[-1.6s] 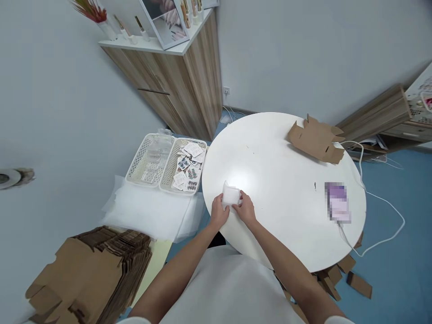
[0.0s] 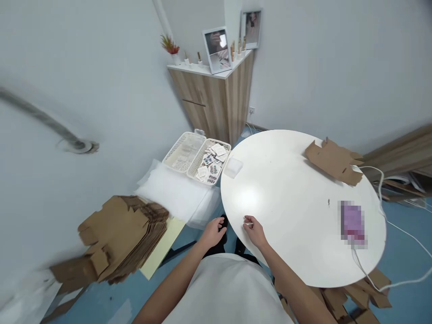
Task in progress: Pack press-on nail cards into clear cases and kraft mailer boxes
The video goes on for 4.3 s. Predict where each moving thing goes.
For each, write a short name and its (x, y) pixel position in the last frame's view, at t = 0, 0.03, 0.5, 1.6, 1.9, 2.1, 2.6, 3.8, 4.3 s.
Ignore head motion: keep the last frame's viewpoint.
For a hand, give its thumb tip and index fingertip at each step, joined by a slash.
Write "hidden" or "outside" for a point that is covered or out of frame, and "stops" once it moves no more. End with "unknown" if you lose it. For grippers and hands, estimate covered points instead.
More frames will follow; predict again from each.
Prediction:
kraft mailer box: (113, 231) (113, 231) (113, 231) (121, 230) (116, 228) (117, 229) (116, 229) (235, 216) (280, 225)
left hand: (226, 227)/(226, 219) (225, 229)/(225, 220) (179, 239)/(178, 229) (127, 257)/(125, 248) (116, 259)/(126, 251) (115, 259)/(125, 253) (110, 268)/(117, 261) (211, 228)/(206, 205) (253, 218)/(256, 210)
right hand: (247, 224)/(246, 216) (245, 225)/(244, 218) (209, 225)/(208, 220) (145, 214)/(145, 216) (138, 212)/(141, 209) (131, 222)/(139, 211) (125, 233)/(141, 212) (266, 242)/(270, 225) (316, 256)/(313, 243)

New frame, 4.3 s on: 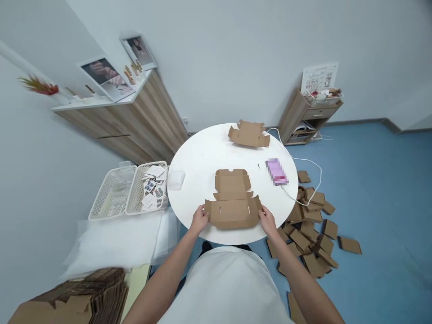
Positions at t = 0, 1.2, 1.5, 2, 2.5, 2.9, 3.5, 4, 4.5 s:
kraft mailer box: (233, 205) (230, 201) (231, 200) (228, 197) (220, 201) (214, 203) (214, 202) (211, 204) (210, 206)
left hand: (208, 214)/(208, 206) (221, 223)/(225, 202) (223, 224)/(226, 198) (223, 222)/(217, 197) (205, 212)/(201, 205) (195, 217)/(198, 200) (203, 210)/(200, 200) (201, 212)/(201, 204) (201, 211)/(202, 207)
right hand: (261, 211)/(258, 203) (246, 193)/(247, 187) (247, 195)/(247, 189) (237, 221)/(233, 196) unknown

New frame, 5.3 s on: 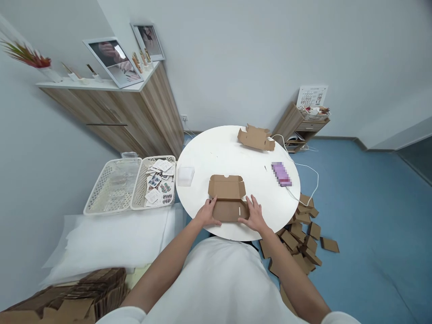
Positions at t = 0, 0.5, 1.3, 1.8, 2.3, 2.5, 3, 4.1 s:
white foam-wrapped packet: (185, 176) (185, 176) (185, 176) (185, 176) (185, 176) (185, 176) (185, 176) (230, 184)
kraft mailer box: (227, 201) (227, 199) (234, 201) (241, 197) (242, 190) (242, 189) stops
left hand: (221, 225)/(216, 196) (224, 225)/(217, 196) (222, 220)/(221, 212) (232, 213)/(226, 205) (232, 207)/(227, 199) (231, 205)/(226, 199) (192, 185)/(183, 184) (220, 189)/(219, 187)
right hand: (240, 221)/(246, 198) (243, 212)/(246, 199) (250, 214)/(252, 212) (257, 208)/(259, 206) (260, 203)/(258, 202) (261, 201)/(259, 200) (211, 185)/(211, 181) (233, 192)/(235, 189)

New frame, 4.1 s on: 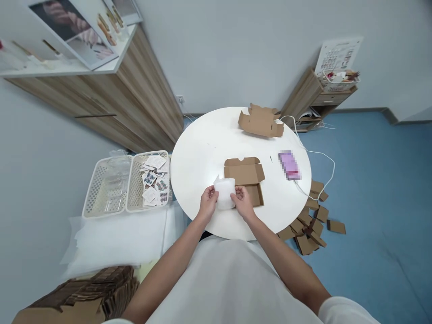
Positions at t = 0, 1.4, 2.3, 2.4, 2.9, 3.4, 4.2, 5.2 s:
white foam-wrapped packet: (225, 193) (304, 234) (304, 234) (304, 234) hidden hidden hidden hidden
kraft mailer box: (246, 184) (246, 193) (246, 187) (246, 189) (245, 192) (245, 194) (245, 190) (245, 190)
left hand: (217, 190)/(217, 186) (234, 197)/(234, 191) (228, 192)/(232, 183) (226, 191)/(230, 186) (235, 199)/(228, 192) (238, 210)/(235, 199) (231, 194)/(230, 184) (233, 190)/(227, 184)
right hand: (232, 194)/(234, 189) (263, 196)/(261, 192) (268, 188)/(259, 176) (269, 191)/(259, 180) (262, 192)/(262, 191) (263, 209)/(261, 195) (264, 183)/(260, 188) (264, 183)/(259, 180)

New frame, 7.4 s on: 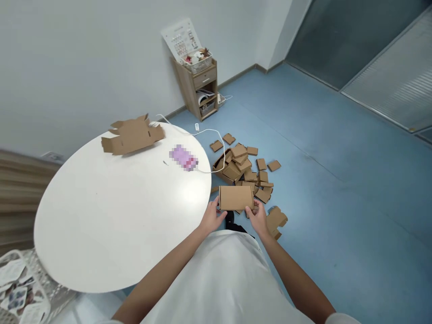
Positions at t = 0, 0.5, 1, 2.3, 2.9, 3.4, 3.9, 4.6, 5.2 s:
kraft mailer box: (236, 198) (257, 168) hidden hidden hidden hidden hidden hidden hidden
press-on nail card: hidden hidden hidden hidden outside outside (96, 279) (122, 244) (111, 252)
left hand: (225, 212)/(220, 196) (242, 188)/(235, 173) (187, 219)/(182, 204) outside outside outside (78, 303)/(94, 286) (103, 255)/(112, 244) (98, 263)/(110, 250)
right hand: (247, 207)/(252, 200) (261, 191)/(266, 182) (208, 203)/(208, 196) (13, 286)/outside outside outside (95, 284)/(105, 268) (115, 236)/(117, 232) (120, 257)/(109, 235)

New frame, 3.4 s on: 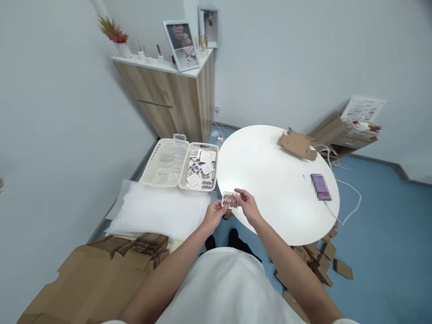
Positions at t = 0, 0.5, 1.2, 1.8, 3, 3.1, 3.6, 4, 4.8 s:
press-on nail card: (230, 200) (281, 211) (297, 207) (285, 203) (234, 190) (234, 190) (233, 186) stops
left hand: (229, 205)/(229, 205) (276, 214)/(272, 211) (294, 203)/(289, 201) (284, 203)/(281, 200) (231, 197)/(229, 186) (231, 197)/(229, 186) (230, 194)/(229, 183) (230, 201)/(227, 190) (174, 190)/(169, 183)
right hand: (237, 196)/(234, 193) (292, 216)/(287, 210) (304, 201)/(297, 197) (293, 213)/(292, 194) (237, 196)/(239, 185) (237, 196)/(240, 185) (237, 193)/(239, 184) (244, 195)/(244, 187) (195, 186)/(192, 181)

